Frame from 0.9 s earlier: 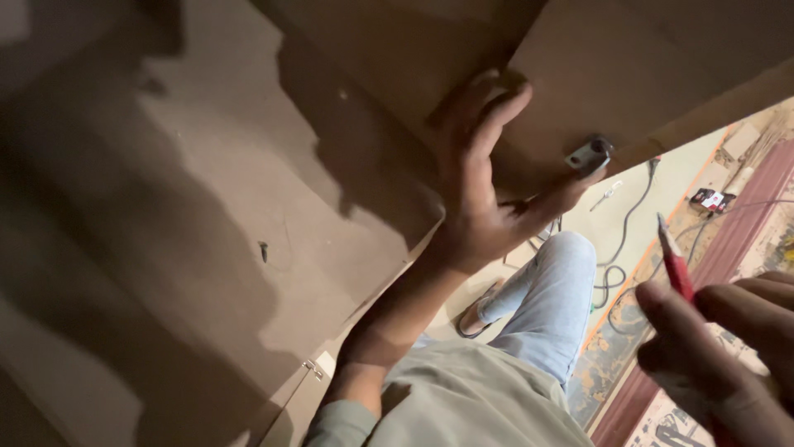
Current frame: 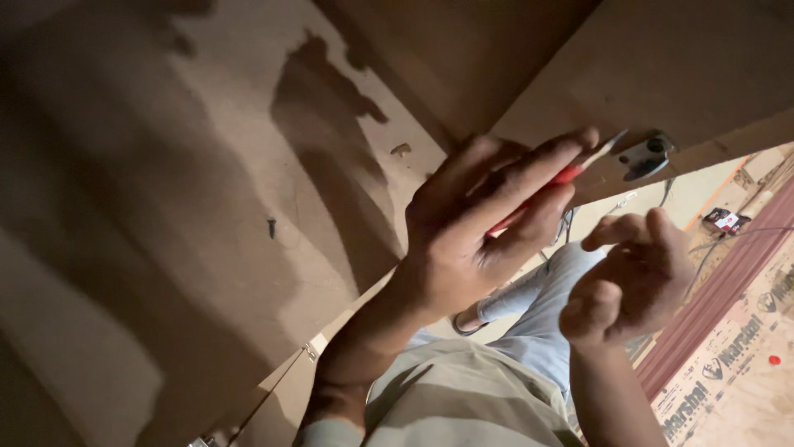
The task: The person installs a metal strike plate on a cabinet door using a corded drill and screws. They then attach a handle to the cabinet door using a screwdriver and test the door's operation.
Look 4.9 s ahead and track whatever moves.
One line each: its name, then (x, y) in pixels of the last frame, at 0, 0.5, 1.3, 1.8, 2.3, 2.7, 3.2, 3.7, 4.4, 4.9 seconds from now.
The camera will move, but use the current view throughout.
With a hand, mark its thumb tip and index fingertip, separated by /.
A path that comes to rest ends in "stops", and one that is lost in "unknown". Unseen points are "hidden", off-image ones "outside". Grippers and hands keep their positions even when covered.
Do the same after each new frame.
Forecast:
red pencil: (546, 190) (551, 184) (558, 173) (538, 173) (542, 194) (594, 266) (640, 243) (614, 310) (627, 269) (680, 296)
left hand: (559, 194)/(560, 146) (550, 197)/(575, 163) (542, 196)/(570, 157) (551, 183)/(558, 146) (553, 198)/(547, 159) (547, 220)/(551, 214) (575, 214)/(582, 203) (566, 208)/(578, 196) (576, 218)/(583, 207) (570, 226)/(583, 213)
right hand: (609, 289)/(660, 218) (651, 271)/(665, 205) (685, 254)/(697, 189) (714, 270)/(730, 203) (687, 264)/(702, 219) (564, 267)/(604, 234) (616, 244)/(589, 201) (586, 316)/(576, 253) (632, 264)/(596, 222) (648, 282)/(630, 242)

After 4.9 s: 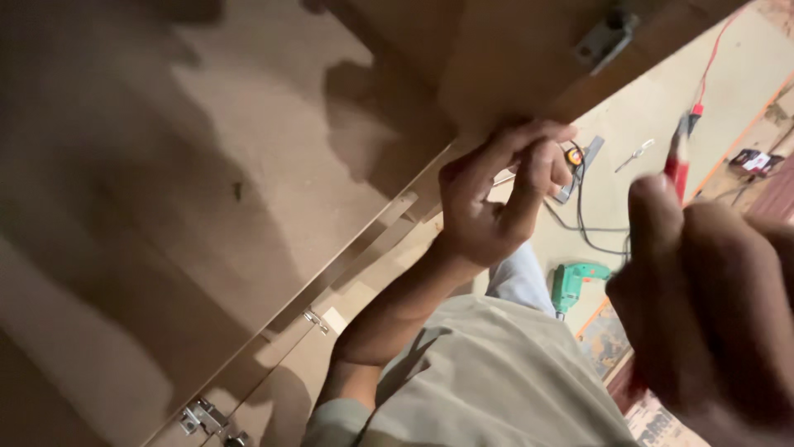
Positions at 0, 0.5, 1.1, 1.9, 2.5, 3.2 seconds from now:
red pencil: (667, 217) (498, 230) (507, 251) stops
green corded drill: (571, 283) (571, 283) (613, 183) (537, 139) (280, 192) (238, 113)
left hand: (553, 149)/(566, 131) (495, 212)/(501, 204) (461, 248)/(463, 243) (541, 204)/(519, 166) (144, 336)/(146, 213) outside/(10, 153)
right hand: (629, 203)/(606, 155) (477, 229)/(493, 217) (551, 261)/(550, 239) (542, 265)/(570, 218) (241, 245)/(233, 134) (112, 134)/(146, 92)

